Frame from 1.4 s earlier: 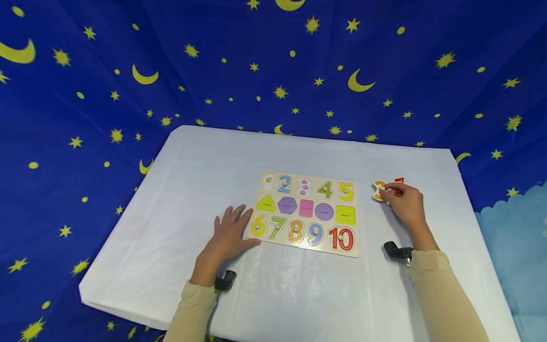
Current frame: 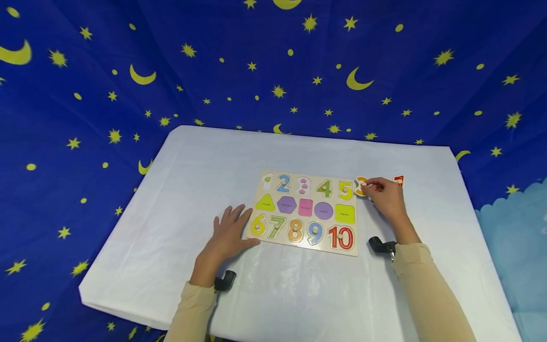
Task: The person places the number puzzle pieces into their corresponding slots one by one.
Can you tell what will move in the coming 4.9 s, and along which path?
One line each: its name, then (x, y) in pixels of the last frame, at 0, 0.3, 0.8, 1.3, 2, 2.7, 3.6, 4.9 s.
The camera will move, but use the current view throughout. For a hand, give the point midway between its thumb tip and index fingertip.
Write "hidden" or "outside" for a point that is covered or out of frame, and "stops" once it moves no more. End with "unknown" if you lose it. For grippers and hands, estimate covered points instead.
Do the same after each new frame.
orange number 3 puzzle piece: (361, 186) (357, 187) (347, 185) (343, 185) (332, 185) (323, 185) (305, 186) (304, 186)
right hand: (364, 184) (360, 185) (351, 183) (345, 182) (335, 182) (326, 183) (308, 184) (340, 179)

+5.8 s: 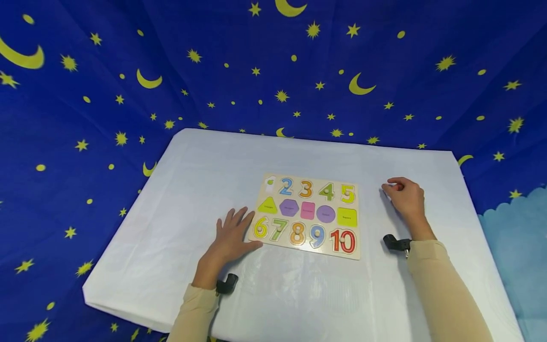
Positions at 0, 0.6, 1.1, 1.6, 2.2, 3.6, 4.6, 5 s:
red number 1 puzzle piece: (401, 186) (401, 186) (400, 186) (397, 186) (388, 186) (364, 183) (355, 184) (351, 184)
right hand: (385, 183) (402, 185) (402, 186) (399, 185) (389, 184) (365, 182) (356, 182) (352, 182)

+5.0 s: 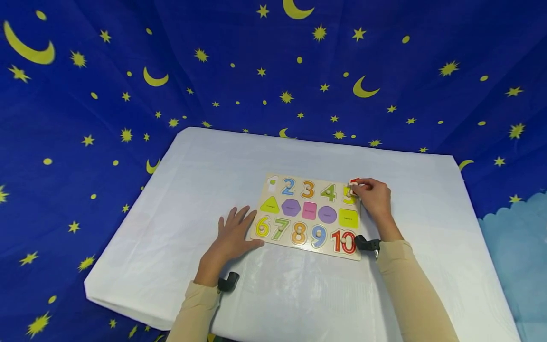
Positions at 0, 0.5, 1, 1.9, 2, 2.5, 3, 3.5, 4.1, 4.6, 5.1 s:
red number 1 puzzle piece: (354, 185) (350, 185) (345, 186) (336, 185) (334, 185) (329, 184) (322, 185) (315, 184) (306, 186) (297, 187) (290, 186)
right hand: (354, 184) (350, 183) (345, 184) (335, 184) (334, 184) (328, 183) (321, 184) (313, 183) (304, 184) (295, 185) (287, 185)

